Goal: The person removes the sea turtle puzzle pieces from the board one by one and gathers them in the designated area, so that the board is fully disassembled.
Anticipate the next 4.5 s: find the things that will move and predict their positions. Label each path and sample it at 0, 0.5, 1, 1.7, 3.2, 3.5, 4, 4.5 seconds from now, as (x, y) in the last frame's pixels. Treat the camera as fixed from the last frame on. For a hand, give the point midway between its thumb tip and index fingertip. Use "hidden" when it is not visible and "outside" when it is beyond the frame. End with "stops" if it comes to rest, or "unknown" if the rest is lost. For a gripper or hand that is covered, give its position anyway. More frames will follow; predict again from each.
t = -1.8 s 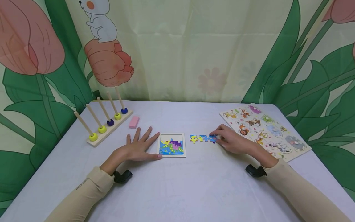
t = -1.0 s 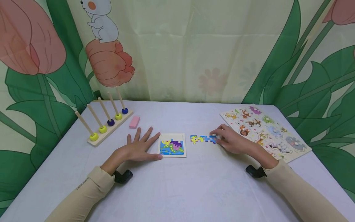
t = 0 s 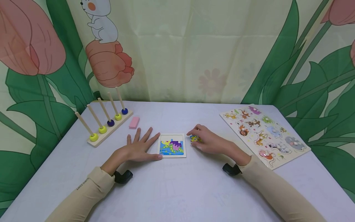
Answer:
right hand: (191, 141) (179, 142) (170, 144) (170, 144) (169, 145) stops

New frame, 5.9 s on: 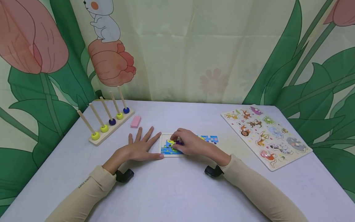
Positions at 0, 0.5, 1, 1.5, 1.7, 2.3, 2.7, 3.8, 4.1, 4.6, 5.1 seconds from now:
yellow and blue turtle neck puzzle piece: (170, 142) (184, 145) (195, 147) (196, 147) (196, 147) (196, 147) (196, 147) hidden hidden hidden hidden
right hand: (173, 145) (187, 147) (200, 149) (201, 149) (200, 150) (200, 150) (199, 149) (180, 144) (177, 143) stops

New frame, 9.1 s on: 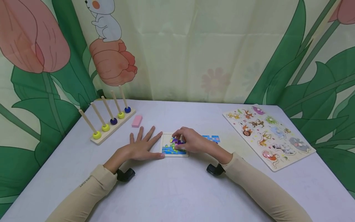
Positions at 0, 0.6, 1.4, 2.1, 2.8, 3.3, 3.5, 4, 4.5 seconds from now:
purple and yellow turtle body puzzle piece: (176, 142) (176, 143) (181, 143) (201, 145) (206, 146) stops
right hand: (175, 143) (176, 143) (184, 144) (203, 147) (210, 148) (210, 148) (210, 148) (210, 148) (205, 148)

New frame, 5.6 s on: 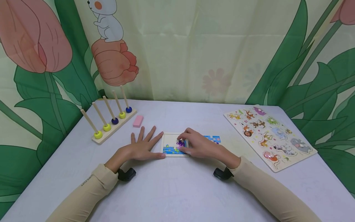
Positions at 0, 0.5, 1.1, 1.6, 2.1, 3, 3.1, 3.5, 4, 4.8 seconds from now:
purple and blue turtle shell puzzle piece: (182, 144) (182, 144) (182, 144) (182, 144) (182, 144) (182, 143) (183, 143) (187, 143) (195, 142) (216, 146)
right hand: (180, 147) (180, 147) (180, 147) (181, 147) (183, 145) (184, 145) (184, 145) (188, 145) (197, 145) (218, 149)

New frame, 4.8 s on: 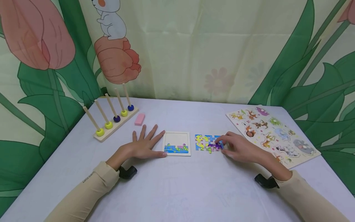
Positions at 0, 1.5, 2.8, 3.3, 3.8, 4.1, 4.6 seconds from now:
right hand: (220, 149) (221, 149) (191, 147) (175, 148) (172, 148) stops

